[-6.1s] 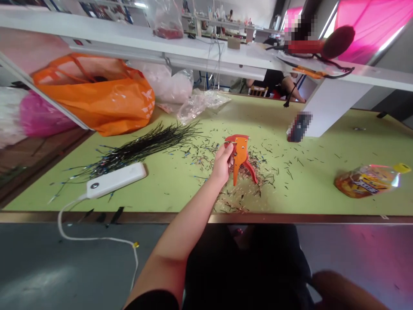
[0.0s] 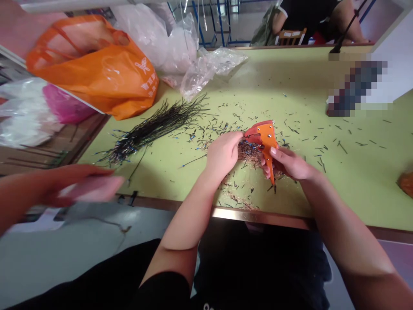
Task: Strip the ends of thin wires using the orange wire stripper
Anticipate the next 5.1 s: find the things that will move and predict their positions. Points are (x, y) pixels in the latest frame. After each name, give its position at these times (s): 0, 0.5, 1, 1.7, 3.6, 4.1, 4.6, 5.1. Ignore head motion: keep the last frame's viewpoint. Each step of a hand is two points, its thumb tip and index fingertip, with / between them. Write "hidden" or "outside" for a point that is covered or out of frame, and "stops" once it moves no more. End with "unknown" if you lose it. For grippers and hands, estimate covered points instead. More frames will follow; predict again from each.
orange wire stripper: (268, 146) (266, 144) (306, 124) (270, 141) hidden (269, 141) (265, 144) (264, 145)
thin black wire: (203, 157) (203, 157) (205, 160) (208, 164) (210, 162) (202, 176) (202, 170) (201, 170)
left hand: (235, 140)/(245, 139) (237, 137)/(243, 140) (235, 130)/(237, 129) (253, 145)/(258, 143) (258, 150)/(260, 153) (236, 134)/(244, 130) (236, 135)/(242, 135) (235, 136)/(239, 135)
right hand: (269, 148)/(263, 165) (259, 147)/(261, 166) (320, 122)/(283, 135) (272, 150)/(253, 146) unknown

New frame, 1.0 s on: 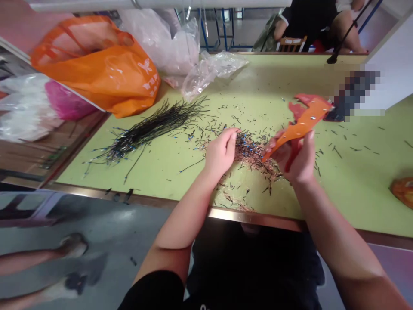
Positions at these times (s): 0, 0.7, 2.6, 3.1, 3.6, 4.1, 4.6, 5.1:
orange wire stripper: (301, 127) (267, 143) hidden (265, 143) (261, 146) (261, 147) (263, 145) (258, 147)
thin black wire: (203, 159) (206, 164) (207, 162) (198, 175) (199, 170) (198, 170) (197, 170) (199, 163)
left hand: (233, 132)/(236, 131) (250, 147)/(255, 144) (254, 151)/(256, 154) (233, 135)/(241, 132) (234, 137)/(239, 137) (233, 137)/(237, 136) (233, 138)/(236, 137) (234, 137)/(236, 141)
right hand: (314, 126)/(280, 137) (268, 152)/(251, 148) unknown

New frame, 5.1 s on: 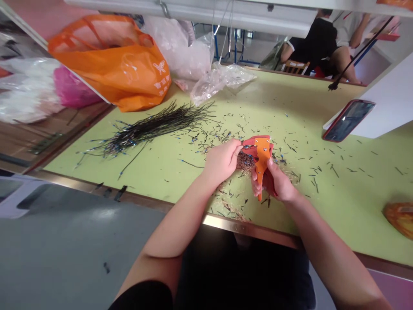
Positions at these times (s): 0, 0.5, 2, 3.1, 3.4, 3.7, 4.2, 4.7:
orange wire stripper: (262, 158) (264, 157) (263, 158) (307, 143) (279, 151) (272, 161) stops
thin black wire: (201, 167) (201, 167) (203, 167) (236, 138) (242, 147) (241, 146) (204, 169) (204, 169)
left hand: (239, 146)/(240, 150) (239, 146)/(239, 151) (241, 146)/(240, 152) (232, 140)/(234, 148) (240, 145)/(243, 148) stops
right hand: (268, 157)/(255, 179) (264, 159)/(258, 180) (274, 154)/(257, 181) (316, 141)/(284, 150) (295, 153)/(260, 165) (292, 156)/(261, 179) (292, 157)/(260, 180) (286, 160)/(257, 181)

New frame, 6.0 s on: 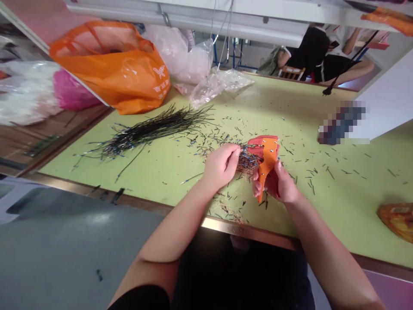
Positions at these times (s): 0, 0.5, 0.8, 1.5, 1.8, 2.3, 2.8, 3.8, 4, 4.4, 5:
orange wire stripper: (268, 160) (269, 160) (263, 160) (260, 163) (260, 163) (261, 162) (264, 166) (266, 162) (269, 162) (270, 162) (271, 169)
thin black wire: (200, 175) (200, 175) (199, 177) (195, 179) (194, 180) (195, 182) (245, 147) (197, 170) (197, 170) (196, 166) (246, 164)
left hand: (237, 150)/(242, 153) (237, 150)/(241, 153) (239, 150)/(241, 154) (237, 149)/(240, 154) (238, 149)/(240, 154) (240, 147)/(239, 156) (240, 146)/(241, 156) (235, 153)/(242, 157) (232, 156)/(243, 158) (230, 157)/(242, 160) (237, 166)/(241, 174)
right hand: (277, 160)/(255, 178) (274, 158)/(260, 180) (263, 163)/(256, 183) (270, 161)/(250, 182) (267, 162)/(250, 183) (259, 164)/(254, 185) (282, 165)/(255, 189) (281, 160)/(253, 181) (287, 158)/(257, 180) (286, 158)/(257, 179) (291, 163)/(262, 188)

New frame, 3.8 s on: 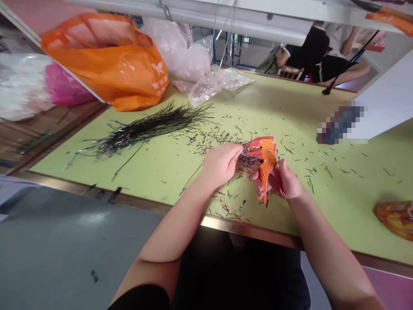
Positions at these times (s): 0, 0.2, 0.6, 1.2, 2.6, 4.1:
orange wire stripper: (267, 160) (270, 161) (271, 161) (272, 168) (269, 166) (265, 161)
thin black wire: (197, 169) (198, 168) (197, 165) (247, 163) (247, 161) (242, 157)
left hand: (236, 152)/(242, 155) (233, 154)/(243, 157) (231, 156)/(243, 158) (238, 164)/(242, 173) (245, 167)/(236, 176) (240, 154)/(239, 162)
right hand: (283, 159)/(254, 179) (288, 156)/(258, 179) (287, 157)/(258, 178) (292, 161)/(262, 187) (285, 161)/(261, 184) (266, 161)/(262, 181)

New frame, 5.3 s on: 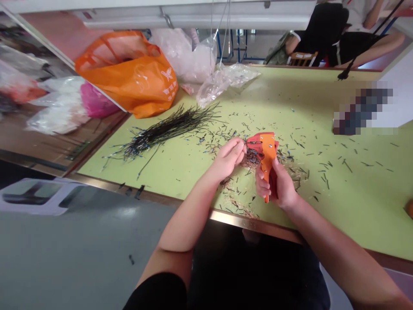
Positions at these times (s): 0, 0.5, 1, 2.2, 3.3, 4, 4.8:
orange wire stripper: (268, 158) (300, 144) (274, 155) (274, 154) (270, 155) (266, 156) (265, 159)
thin black wire: (247, 143) (240, 146) (207, 185) (213, 182) (202, 191) (193, 195) (193, 195)
left hand: (245, 142)/(243, 154) (238, 143)/(241, 148) (253, 157)/(253, 162) (258, 164)/(257, 171) (258, 160)/(255, 170) (253, 161)/(250, 172) (250, 160)/(247, 169)
right hand: (270, 157)/(261, 179) (307, 144)/(280, 154) (278, 162)/(256, 168) (277, 160)/(262, 173) (280, 157)/(253, 168) (281, 158)/(249, 171) (259, 168)/(253, 172)

